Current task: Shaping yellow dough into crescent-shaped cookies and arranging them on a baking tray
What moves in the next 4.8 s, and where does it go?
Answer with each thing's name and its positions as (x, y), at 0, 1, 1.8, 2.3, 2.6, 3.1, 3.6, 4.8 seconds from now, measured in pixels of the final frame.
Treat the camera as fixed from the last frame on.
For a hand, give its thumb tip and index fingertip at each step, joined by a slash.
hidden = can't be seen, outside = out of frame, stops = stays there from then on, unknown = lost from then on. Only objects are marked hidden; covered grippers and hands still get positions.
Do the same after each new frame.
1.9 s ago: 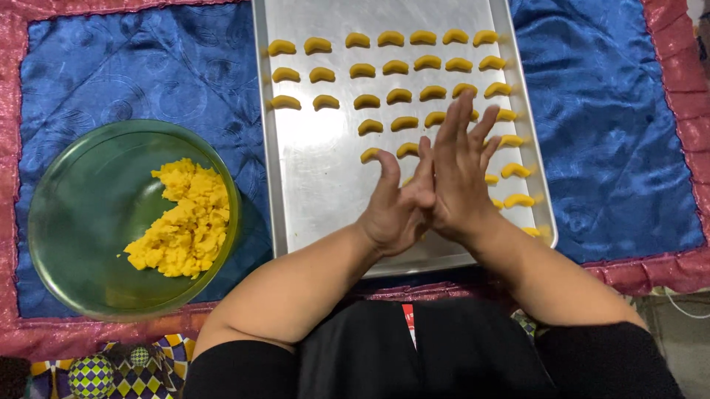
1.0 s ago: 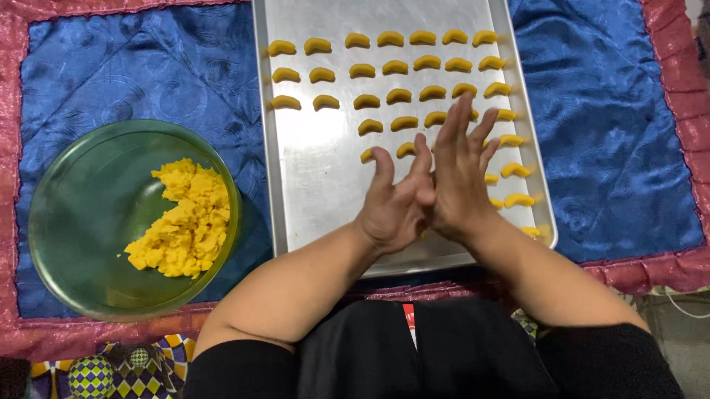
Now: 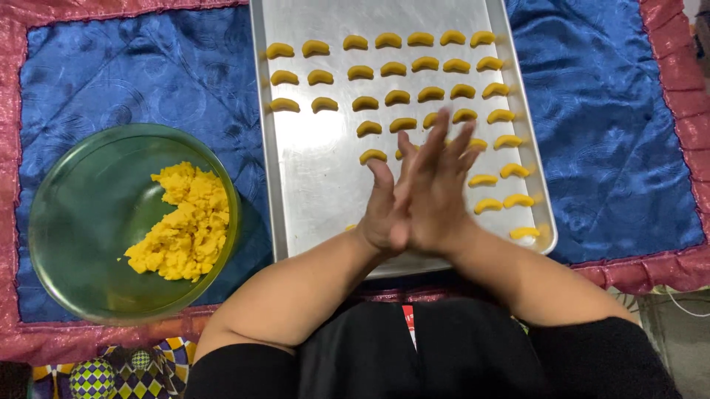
yellow dough crescent: hidden (413, 207) (417, 200) (451, 195) (472, 192) (454, 212) (455, 210) hidden
yellow dough crescent: (351, 227) (351, 227) (351, 227) (351, 227) (351, 227) (351, 227) (351, 227) (408, 200)
left hand: (366, 197)/(444, 116) (364, 159)/(423, 126) (358, 153)/(420, 135) (446, 185)/(428, 138) (408, 166)/(389, 115) (360, 134)/(361, 115) (344, 121)/(349, 103) (374, 133)/(448, 138)
right hand: (394, 238)/(433, 128) (396, 236)/(444, 128) (416, 214)/(423, 185) (433, 210)/(431, 207) (472, 195)/(476, 181) (456, 210)/(458, 202) (455, 218)/(462, 195) (432, 207)/(432, 121)

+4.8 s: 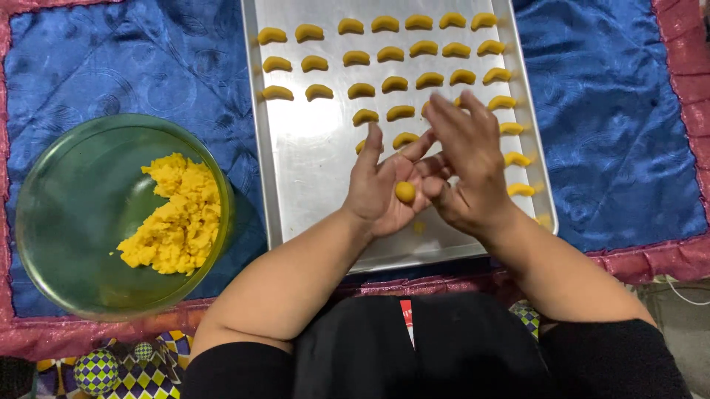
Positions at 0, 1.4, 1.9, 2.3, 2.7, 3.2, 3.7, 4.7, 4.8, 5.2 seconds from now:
left hand: (369, 123)/(447, 128) (368, 141)/(440, 129) (357, 134)/(429, 116) (354, 140)/(428, 124) (361, 145)/(424, 125) (361, 131)/(445, 117) (372, 147)/(432, 124) (368, 159)/(448, 115) (362, 156)/(418, 116) (363, 153)/(419, 116)
right hand: (429, 201)/(428, 110) (360, 289)/(387, 172) (370, 261)/(406, 148) (372, 275)/(390, 163) (364, 281)/(386, 167) (373, 246)/(411, 141) (380, 201)/(465, 95) (384, 209)/(439, 123) (382, 276)/(415, 153) (379, 270)/(412, 150)

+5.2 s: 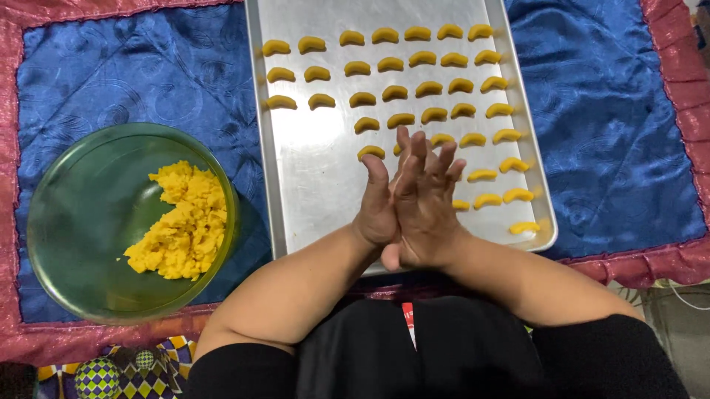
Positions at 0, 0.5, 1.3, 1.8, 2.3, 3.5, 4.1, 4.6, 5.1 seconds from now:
yellow dough crescent: (409, 205) (409, 203) (412, 194) (430, 202) hidden (457, 235) (465, 234) (459, 237) (495, 227)
left hand: (364, 159)/(418, 123) (359, 157)/(419, 122) (353, 144)/(417, 124) (429, 165)/(420, 116) (428, 174)/(414, 131) (401, 149)/(393, 118) (391, 145)/(409, 124) stops
right hand: (380, 273)/(411, 155) (393, 158)/(439, 114) (410, 215)/(421, 171) (428, 206)/(424, 197) (431, 201)/(424, 196) (462, 237)/(460, 233) (519, 202)/(515, 195) (463, 244)/(461, 238) (497, 236)/(493, 228)

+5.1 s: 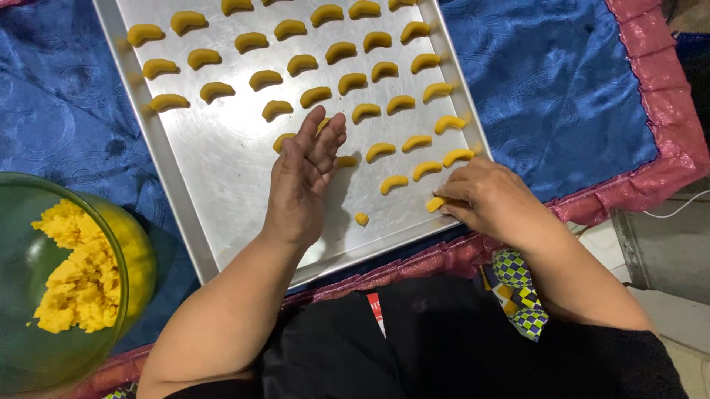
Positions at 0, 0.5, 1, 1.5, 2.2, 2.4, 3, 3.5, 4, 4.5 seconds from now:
small yellow dough scrap: (362, 218) (362, 218) (362, 218) (359, 219) (276, 235) (246, 241) (229, 248) (229, 248) (229, 248) hidden
left hand: (284, 141)/(320, 110) (285, 141)/(318, 108) (286, 140)/(316, 108) (267, 132)/(299, 101) (121, 242)/(156, 188) (116, 294)/(126, 229) outside outside outside outside
right hand: (443, 209)/(439, 200) (475, 196)/(475, 191) (447, 194)/(441, 182) (363, 232)/(360, 219) (287, 216)/(271, 218) (264, 237)/(244, 238) (129, 266)/(90, 267) (153, 276)/(103, 264) (117, 267)/(70, 257) (151, 299)/(83, 288)

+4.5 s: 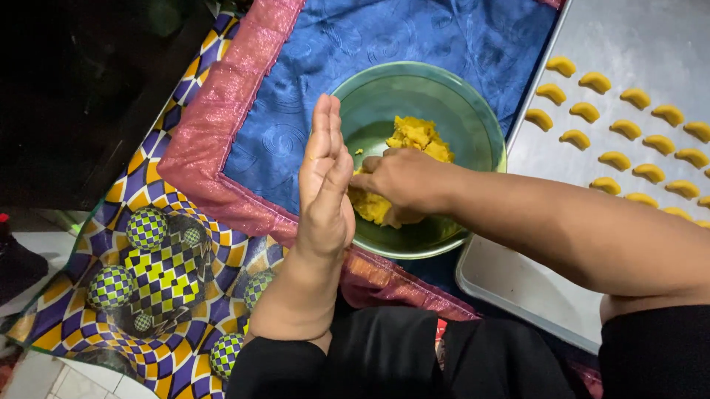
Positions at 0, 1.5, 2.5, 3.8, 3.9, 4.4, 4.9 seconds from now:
lump of yellow dough: hidden (503, 257) (547, 266) (528, 268) stops
yellow dough crescent: (594, 217) (594, 217) (594, 217) (634, 226) (699, 252) outside outside
left hand: (345, 156)/(320, 99) (660, 207)/(656, 153) (604, 187)/(596, 143) (595, 200)/(591, 161) stops
right hand: (387, 227)/(361, 181) (507, 252)/(498, 242) (527, 287)/(535, 253) (584, 216)/(591, 207) (620, 238)/(628, 228) (640, 354)/(641, 343) (634, 351)/(636, 342)

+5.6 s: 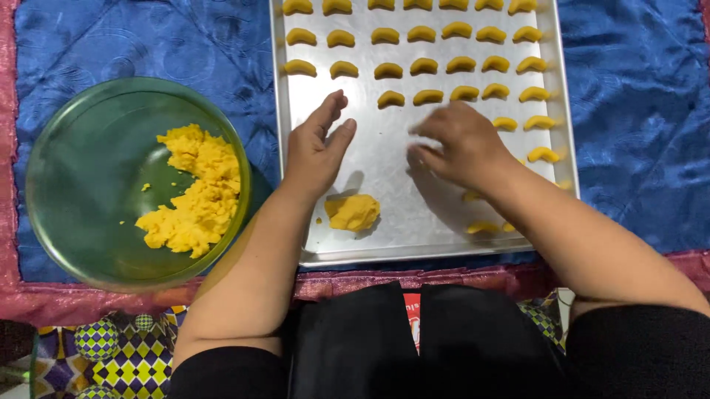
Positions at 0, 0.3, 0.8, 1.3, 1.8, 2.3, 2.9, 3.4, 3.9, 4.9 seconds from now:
yellow dough crescent: (390, 99) (387, 100) (428, 113) (437, 193) (443, 193) (449, 194) hidden hidden hidden hidden
small yellow dough piece: hidden hidden hidden hidden hidden hidden (377, 170) (364, 176) (345, 159) (351, 170)
left hand: (353, 125)/(337, 93) (363, 133)/(358, 106) (364, 136)/(355, 104) (369, 136)/(356, 106) (368, 131)/(358, 101) (377, 135)/(371, 108) (366, 114)/(396, 132) (351, 116)/(409, 129) (337, 109)/(371, 96) (314, 109)/(384, 110)
right hand: (410, 148)/(416, 136) (393, 110)/(397, 95) (429, 119)/(429, 108) (442, 199)/(442, 186) (392, 224)/(387, 192) (370, 213)/(368, 202) (386, 170)/(384, 149) (370, 188)/(369, 175) (365, 196)/(366, 173) (372, 203)/(372, 198)

